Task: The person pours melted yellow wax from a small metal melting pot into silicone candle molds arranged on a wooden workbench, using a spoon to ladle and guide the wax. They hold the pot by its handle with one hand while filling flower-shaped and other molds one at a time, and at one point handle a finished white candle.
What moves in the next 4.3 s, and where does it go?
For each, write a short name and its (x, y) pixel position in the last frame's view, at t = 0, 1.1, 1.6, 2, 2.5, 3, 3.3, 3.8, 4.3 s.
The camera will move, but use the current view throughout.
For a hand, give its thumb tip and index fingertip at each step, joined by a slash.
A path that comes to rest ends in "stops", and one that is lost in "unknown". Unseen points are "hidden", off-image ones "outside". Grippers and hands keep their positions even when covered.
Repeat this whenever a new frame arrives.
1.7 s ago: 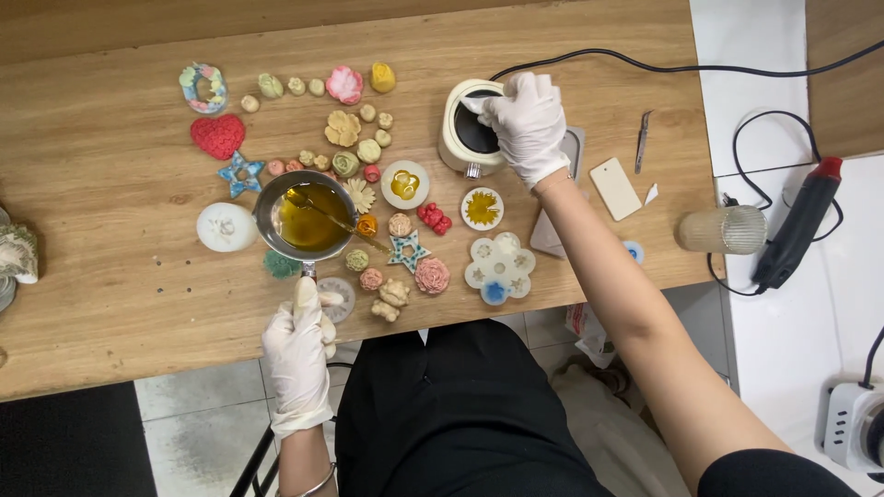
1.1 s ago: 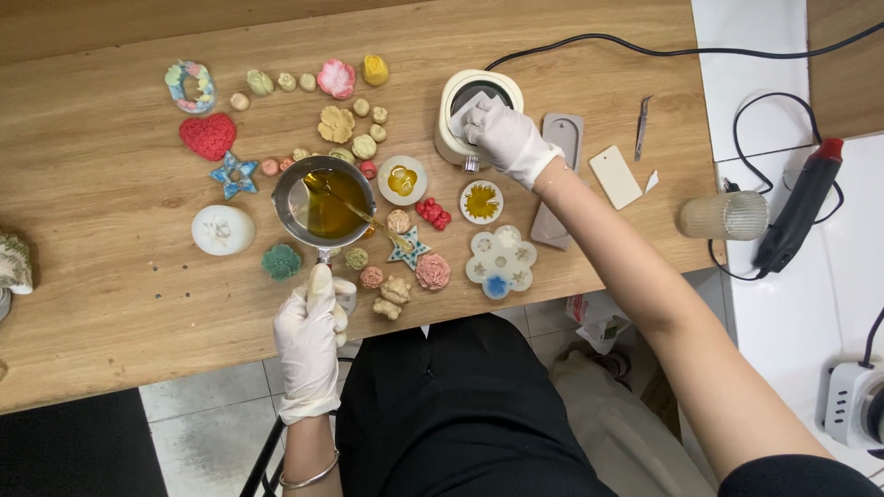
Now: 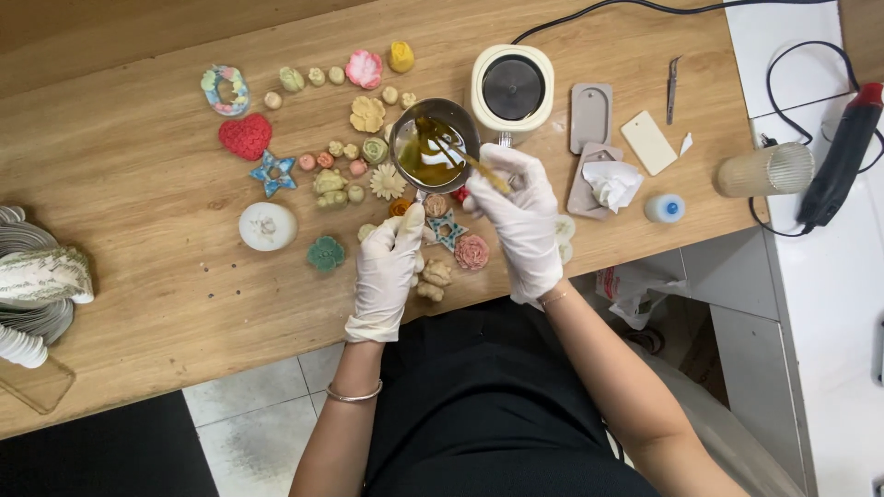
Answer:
small metal melting pot with wooden handle: (435, 145) (418, 134) (377, 133) (378, 136) (404, 141) (381, 137) (371, 138) (399, 142) (407, 141)
long gold spoon: (466, 156) (446, 146) (465, 145) (447, 133) (444, 144) (464, 145) (465, 155) (445, 141) (459, 145)
left hand: (416, 213)/(431, 239) (403, 195)/(408, 218) (371, 191)/(379, 216) (369, 194)/(378, 220) (393, 200)/(398, 221) (373, 196)/(382, 220) (362, 194)/(371, 223) (388, 200)/(394, 221) (397, 198)/(402, 221)
right hand: (470, 190)/(490, 145) (533, 155)/(507, 155) (531, 151)/(512, 155) (509, 158)/(497, 154) (499, 149)/(481, 151) (533, 152)/(510, 151) (503, 162)/(488, 161) (505, 156)/(484, 153) (527, 154)/(503, 152)

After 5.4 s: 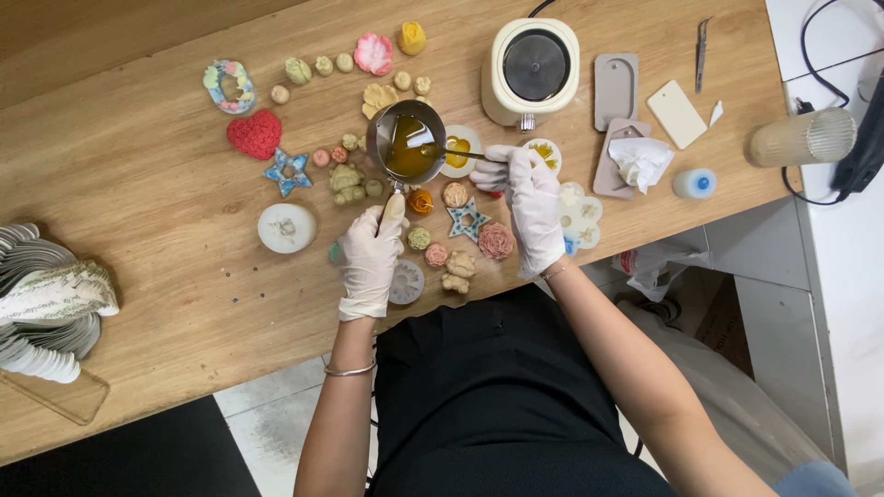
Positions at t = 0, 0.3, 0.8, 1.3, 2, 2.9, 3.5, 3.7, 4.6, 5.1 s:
small metal melting pot with wooden handle: (407, 142) (418, 140) (394, 136) (389, 141) (416, 139) (380, 136) (413, 138) (425, 137) (377, 142) (404, 138)
long gold spoon: (472, 156) (473, 158) (497, 147) (494, 151) (470, 155) (492, 148) (474, 144) (484, 147) (492, 153) (472, 147)
left hand: (401, 200)/(405, 224) (411, 200)/(416, 219) (390, 197)/(397, 221) (386, 200)/(393, 227) (411, 201)/(413, 221) (381, 197)/(387, 222) (411, 201)/(414, 221) (421, 201)/(423, 222) (380, 203)/(386, 225) (401, 204)/(405, 223)
right hand: (523, 153)/(497, 151) (519, 149)/(493, 153) (556, 141)/(528, 141) (518, 165)/(507, 156) (515, 144)/(490, 148) (540, 133)/(519, 141) (523, 135)/(498, 138) (522, 137)/(498, 142) (542, 138)/(518, 145) (529, 132)/(500, 138)

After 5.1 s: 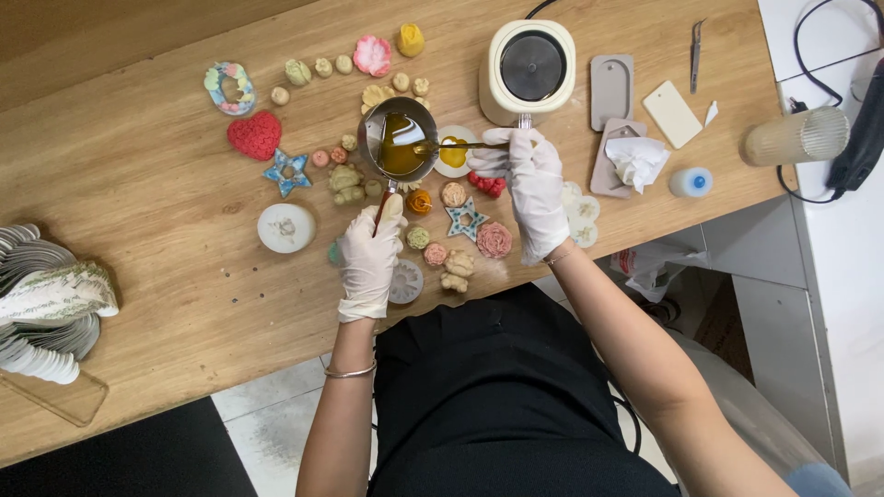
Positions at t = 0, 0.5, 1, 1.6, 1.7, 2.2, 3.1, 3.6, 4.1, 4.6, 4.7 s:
long gold spoon: (467, 146) (462, 152) (491, 150) (477, 147) (466, 148) (474, 149) (494, 150) (467, 150) (487, 141) (487, 157) (489, 158)
right hand: (524, 131)/(495, 137) (519, 134)/(491, 142) (547, 137)/(520, 141) (551, 132)/(517, 137) (532, 134)/(501, 140) (535, 137)/(505, 144) (558, 138)/(527, 146) (510, 138)/(486, 142) (550, 132)/(520, 132) (540, 137)/(517, 148) (546, 136)/(520, 148)

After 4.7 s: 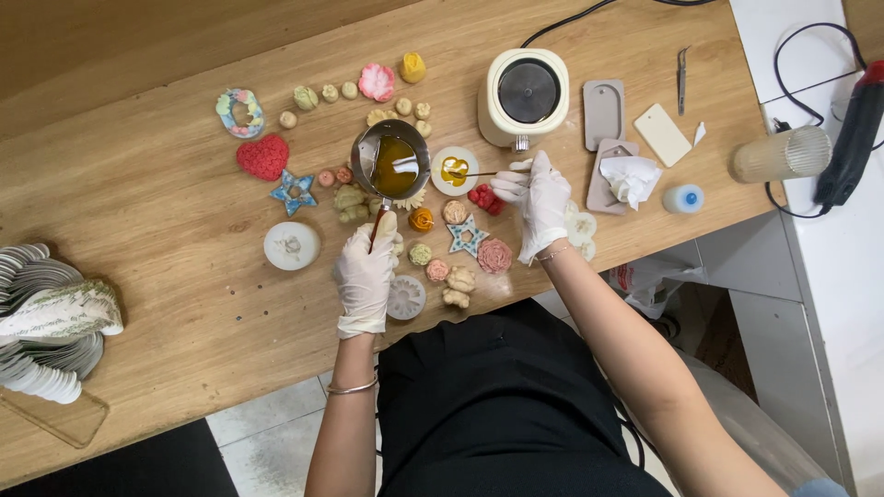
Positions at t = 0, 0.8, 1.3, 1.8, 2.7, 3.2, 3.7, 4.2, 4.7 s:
small metal melting pot with wooden handle: (391, 160) (423, 159) (402, 156) (417, 159) (426, 161) (436, 160) (438, 156) (419, 157) (416, 166)
long gold spoon: (489, 174) (474, 172) (502, 170) (500, 174) (506, 158) (507, 165) (491, 168) (507, 158) (506, 165)
left hand: (392, 220)/(396, 236) (420, 220)/(422, 236) (403, 215)/(410, 236) (414, 215)/(421, 239) (426, 217)/(434, 240) (433, 216)/(438, 239) (439, 216)/(436, 233) (418, 222)/(420, 229) (416, 221)/(418, 245)
right hand: (544, 152)/(519, 164) (527, 161)/(499, 165) (563, 160)/(533, 163) (551, 154)/(526, 166) (530, 146)/(513, 152) (516, 184)/(509, 174) (526, 157)/(504, 162) (566, 147)/(536, 151) (538, 150)/(522, 157)

